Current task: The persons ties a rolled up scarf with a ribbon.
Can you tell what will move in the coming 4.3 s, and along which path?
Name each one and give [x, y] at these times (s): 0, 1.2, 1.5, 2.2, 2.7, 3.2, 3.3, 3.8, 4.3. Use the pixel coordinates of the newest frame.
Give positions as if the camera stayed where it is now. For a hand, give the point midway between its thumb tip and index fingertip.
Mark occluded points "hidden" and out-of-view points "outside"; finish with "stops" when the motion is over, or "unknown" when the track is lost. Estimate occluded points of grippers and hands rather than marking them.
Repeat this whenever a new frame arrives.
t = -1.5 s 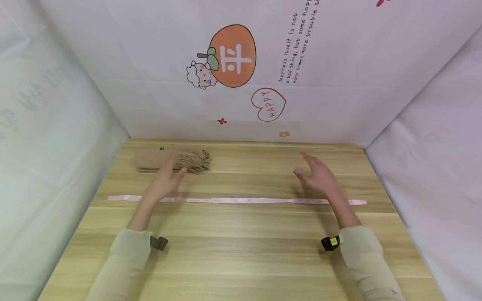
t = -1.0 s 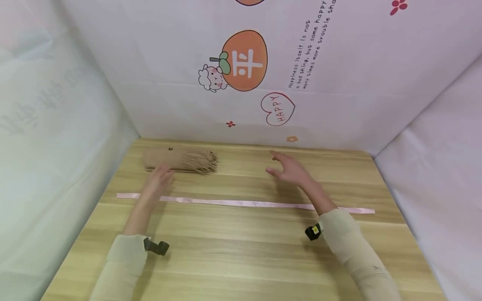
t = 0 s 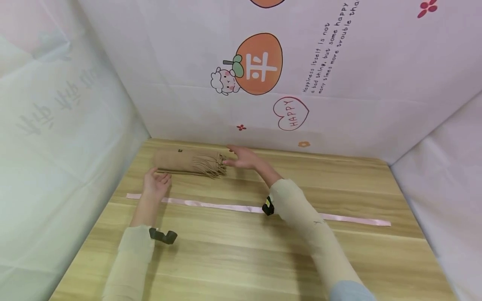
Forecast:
rolled beige fringed scarf: [189, 162] [187, 161] [187, 160] [187, 159] [186, 159] [189, 154] [190, 153] [193, 149] [199, 149]
left hand: [162, 172] [169, 165] [171, 160] [171, 159] [172, 153] [174, 145] [175, 143] [181, 135] [189, 131]

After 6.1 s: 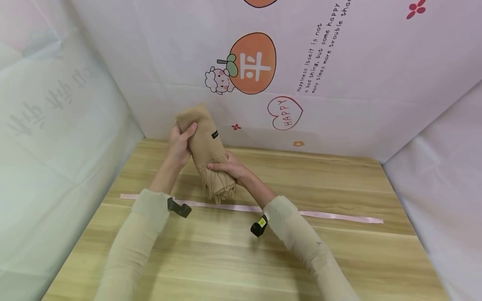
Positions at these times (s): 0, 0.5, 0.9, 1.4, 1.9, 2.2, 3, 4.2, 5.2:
rolled beige fringed scarf: [207, 151] [215, 155] [223, 159] [236, 167] [247, 181] [253, 188] [260, 202] [260, 209] [260, 209]
left hand: [201, 121] [210, 121] [221, 125] [235, 132] [250, 145] [257, 154] [265, 165] [266, 174] [263, 176]
right hand: [213, 162] [218, 164] [224, 168] [236, 175] [247, 186] [253, 194] [260, 207] [261, 213] [264, 219]

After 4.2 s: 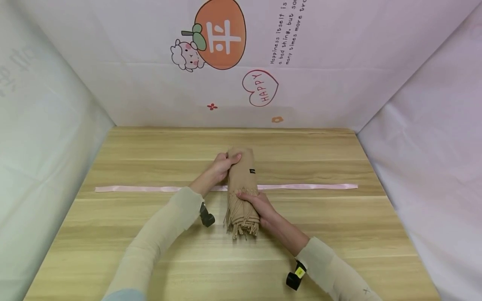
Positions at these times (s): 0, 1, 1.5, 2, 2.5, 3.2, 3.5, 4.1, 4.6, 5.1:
left hand: [246, 156] [243, 158] [243, 157] [237, 154] [226, 179] [225, 186] [228, 189] [229, 186] [231, 183] [233, 181]
right hand: [243, 194] [246, 200] [254, 216] [267, 222] [273, 189] [267, 188] [263, 189] [264, 187] [262, 185] [262, 181]

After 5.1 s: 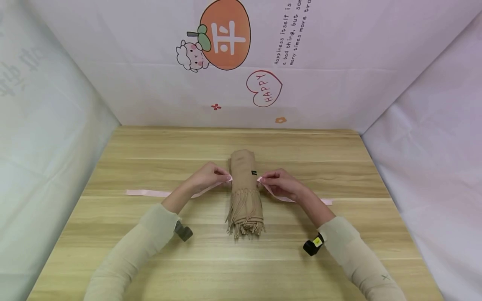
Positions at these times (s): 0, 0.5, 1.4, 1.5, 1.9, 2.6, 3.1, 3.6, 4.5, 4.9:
pink satin ribbon: [230, 179] [234, 176] [239, 174] [239, 174] [238, 178] [247, 169] [247, 168] [248, 168] [247, 171] [247, 172]
left hand: [236, 180] [239, 177] [246, 172] [247, 172] [247, 170] [253, 168] stops
right hand: [265, 181] [262, 177] [257, 170] [257, 169] [255, 169] [253, 167] [252, 165] [255, 164] [250, 175] [250, 177]

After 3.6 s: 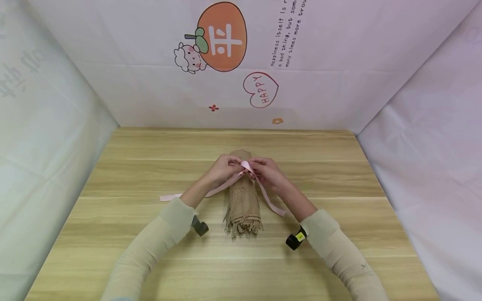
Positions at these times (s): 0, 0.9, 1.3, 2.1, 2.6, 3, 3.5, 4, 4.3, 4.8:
pink satin ribbon: [246, 167] [244, 171] [245, 172] [243, 171] [244, 172] [243, 175] stops
left hand: [250, 167] [248, 166] [250, 166] [248, 162] [244, 155] [239, 152] [229, 147] [213, 144] [203, 143] [197, 148]
right hand: [252, 163] [247, 175] [247, 176] [251, 169] [258, 164] [263, 161] [271, 158] [283, 154] [292, 153] [297, 154]

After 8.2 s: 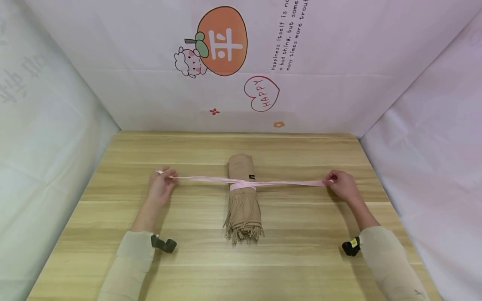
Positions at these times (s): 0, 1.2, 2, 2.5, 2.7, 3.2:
left hand: [175, 168] [228, 186] [230, 175] stops
right hand: [330, 181] [265, 187] [268, 177] [269, 175] stops

